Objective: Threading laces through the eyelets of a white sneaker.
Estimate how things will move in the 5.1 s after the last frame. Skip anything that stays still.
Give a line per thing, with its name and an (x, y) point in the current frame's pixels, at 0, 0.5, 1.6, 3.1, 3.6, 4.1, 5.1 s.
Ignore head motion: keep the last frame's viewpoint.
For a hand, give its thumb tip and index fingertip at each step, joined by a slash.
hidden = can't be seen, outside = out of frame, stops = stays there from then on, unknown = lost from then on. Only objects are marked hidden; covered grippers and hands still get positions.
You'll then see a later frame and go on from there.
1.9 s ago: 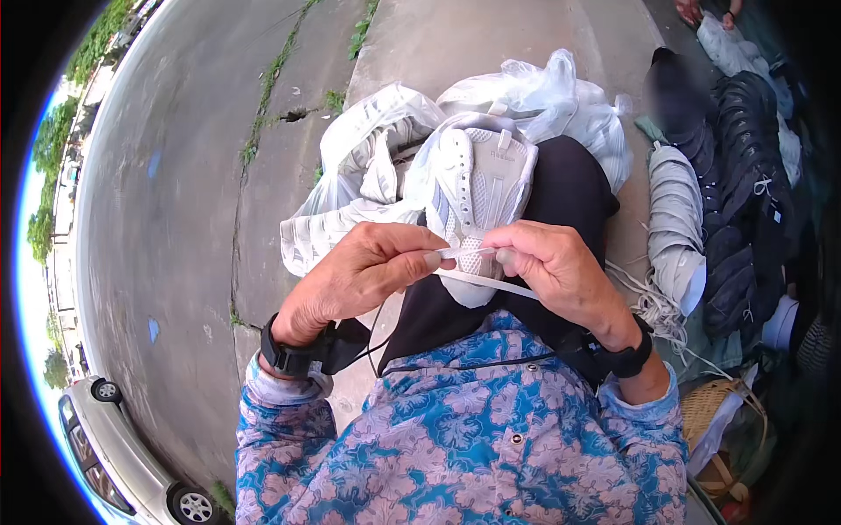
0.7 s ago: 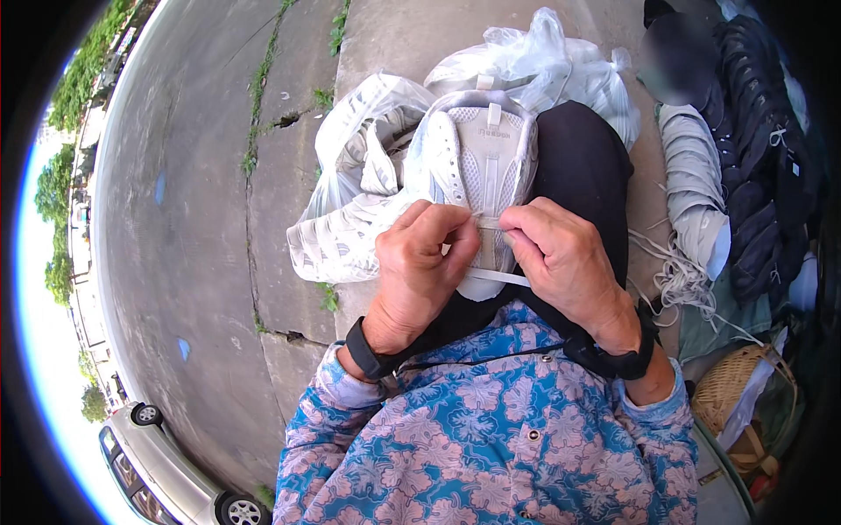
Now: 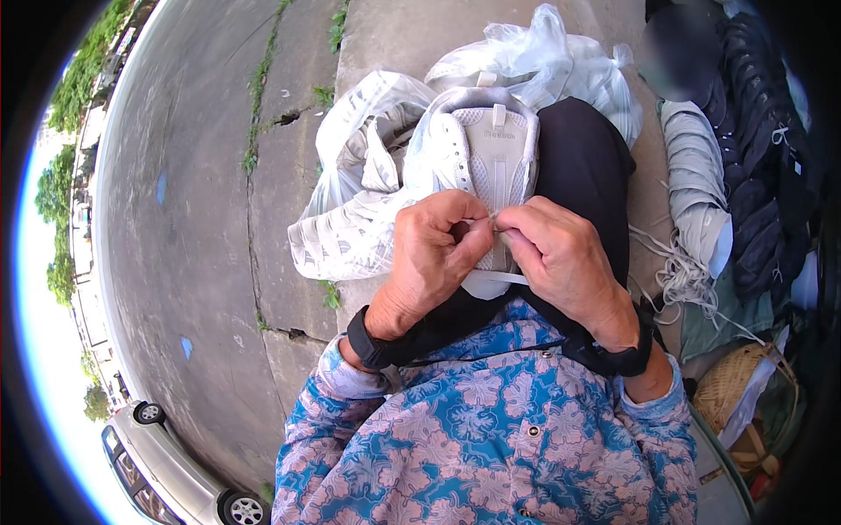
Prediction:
white sneaker: (489, 186) (490, 186) (494, 187) (496, 172) (496, 174) (491, 170) (459, 170)
white flat shoelace: (495, 220) (499, 222) (501, 218) (512, 270) (511, 209) (497, 205) (476, 220)
left hand: (481, 226)/(476, 225) (472, 215)/(468, 210) (481, 222)/(479, 213) (492, 208)/(478, 205) (500, 214)/(496, 203) (483, 208)/(478, 199) (500, 284)/(499, 261)
right hand: (510, 231)/(507, 223) (525, 222)/(521, 212) (524, 213)/(519, 203) (537, 207)/(531, 197) (527, 193)/(518, 180) (520, 204)/(521, 200) (514, 216)/(515, 210)

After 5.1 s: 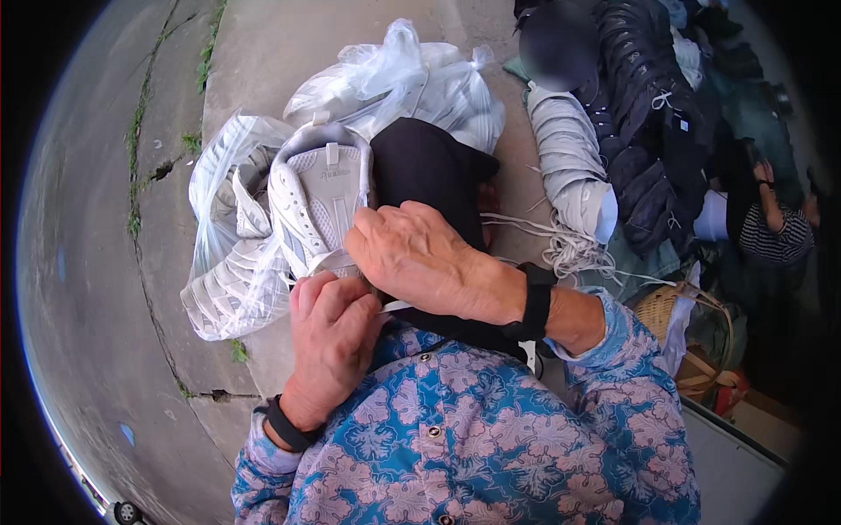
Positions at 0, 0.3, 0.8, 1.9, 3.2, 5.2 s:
white flat shoelace: (344, 262) (360, 248) (296, 290) (290, 298) (374, 246) (381, 222)
left hand: (382, 317)/(374, 299) (117, 357)/(140, 367) unknown
right hand: (381, 249)/(381, 245) (455, 217)/(451, 212) (609, 183)/(600, 180) (733, 219)/(729, 207) (393, 196)/(360, 206) unknown

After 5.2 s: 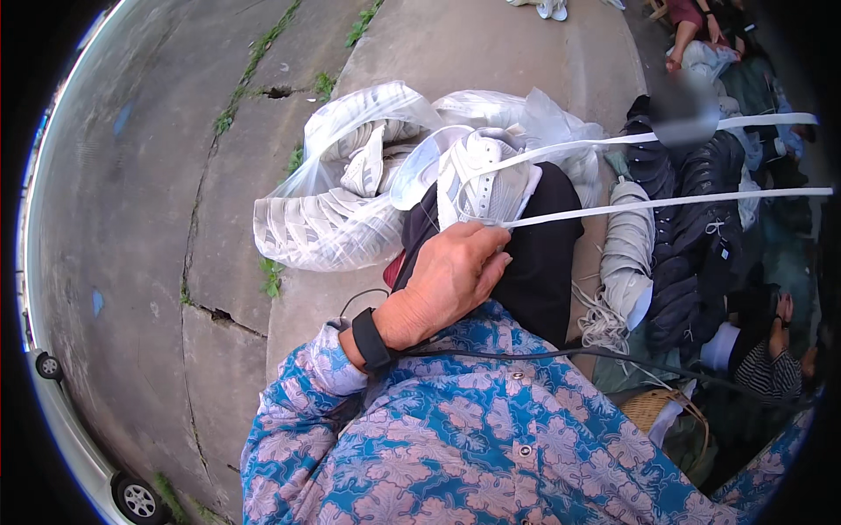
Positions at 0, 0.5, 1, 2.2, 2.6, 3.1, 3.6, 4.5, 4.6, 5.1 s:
white sneaker: (484, 197) (490, 212) (508, 186) (494, 201) (491, 209) (495, 206) (491, 204) (503, 195) stops
white flat shoelace: (539, 219) (555, 236) (729, 285) (564, 229) (439, 225) (432, 231) (461, 219) (472, 227) (467, 225) (481, 219)
left hand: (504, 256)/(506, 246) (548, 374)/(566, 359) (526, 240)/(536, 237) (251, 121)/(260, 115) (130, 235)/(134, 233) (109, 254)/(112, 252) (389, 183)/(401, 187) (477, 237)/(466, 229) (500, 242)/(468, 224) (472, 215)/(465, 215)

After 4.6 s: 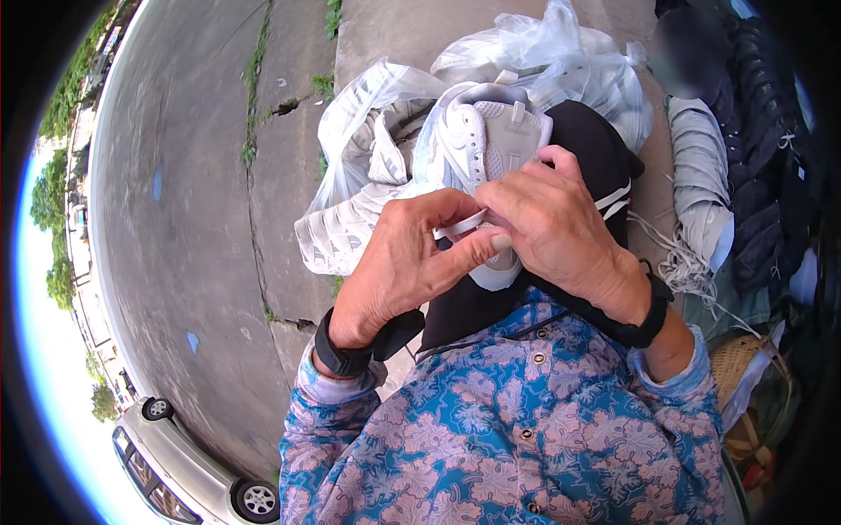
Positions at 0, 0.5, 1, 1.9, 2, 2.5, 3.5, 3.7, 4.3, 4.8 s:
white sneaker: (493, 179) (492, 181) (494, 183) (482, 192) (478, 192) (478, 190) (498, 184) (496, 183) (496, 184) (501, 178)
white flat shoelace: (467, 224) (485, 210) (490, 211) (492, 204) (489, 204) (487, 206) (476, 208) (474, 204) (528, 213) (528, 204)
left hand: (503, 241)/(473, 218) (472, 209)/(468, 208) (480, 214)/(466, 220) (469, 218)/(479, 188) (470, 222)/(476, 193) (477, 224)/(478, 202) (472, 224)/(470, 209) (466, 217)/(471, 200) (509, 184)/(502, 170) (530, 199)/(521, 202)
right hand: (495, 213)/(491, 202) (507, 212)/(502, 191) (515, 221)/(504, 208) (508, 191)/(506, 185) (503, 194)/(500, 190) (496, 197)/(493, 196) (486, 200)/(488, 196) (483, 197)/(485, 193) (531, 163)/(525, 152) (549, 221)/(536, 189)

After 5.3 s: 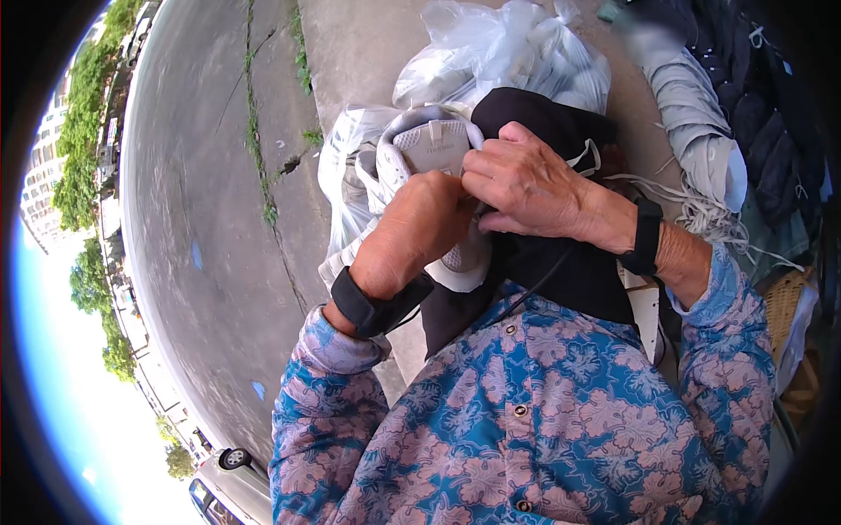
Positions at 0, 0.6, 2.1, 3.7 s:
white sneaker: (440, 190) (440, 190) (424, 200) (440, 194)
white flat shoelace: (582, 157) (583, 155) (473, 209) (491, 166)
left hand: (475, 199)/(467, 207) (466, 199)/(458, 191) (437, 175)/(422, 136) (427, 234)/(417, 225)
right hand: (493, 220)/(482, 191) (488, 203)/(488, 185) (437, 161)/(428, 156) outside

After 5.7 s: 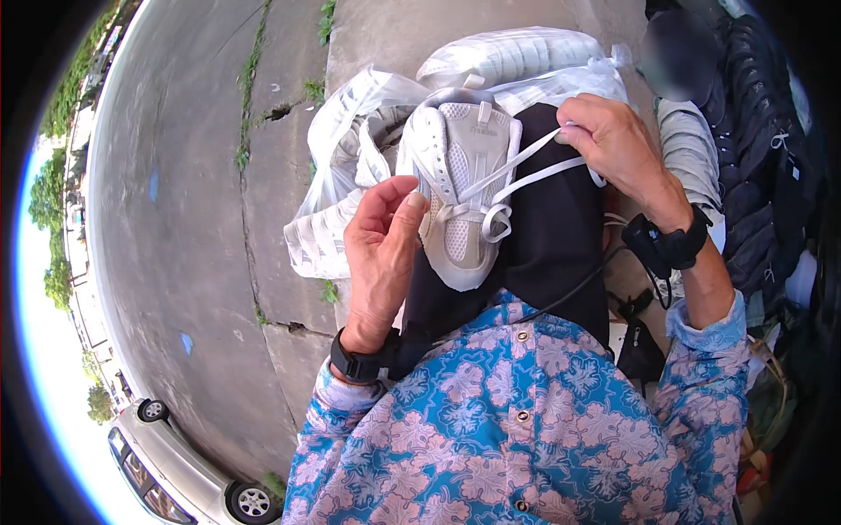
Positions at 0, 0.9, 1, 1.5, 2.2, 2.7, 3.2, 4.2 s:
white flat shoelace: (506, 184) (510, 182) (507, 183) (514, 182) (552, 169) (525, 165) (547, 133) (525, 155)
left hand: (419, 199)/(412, 178) (429, 196)/(438, 192) (446, 199)/(455, 198) (483, 215)/(488, 206) (488, 211)/(492, 209) (499, 169)/(504, 177) (503, 182)/(500, 186) (447, 180)/(447, 190)
right hand: (564, 134)/(570, 126) (610, 91)/(617, 88) (596, 99)/(605, 95) (534, 184)/(545, 174) (659, 96)/(669, 103) (545, 176)/(546, 168) (511, 193)/(510, 184) outside

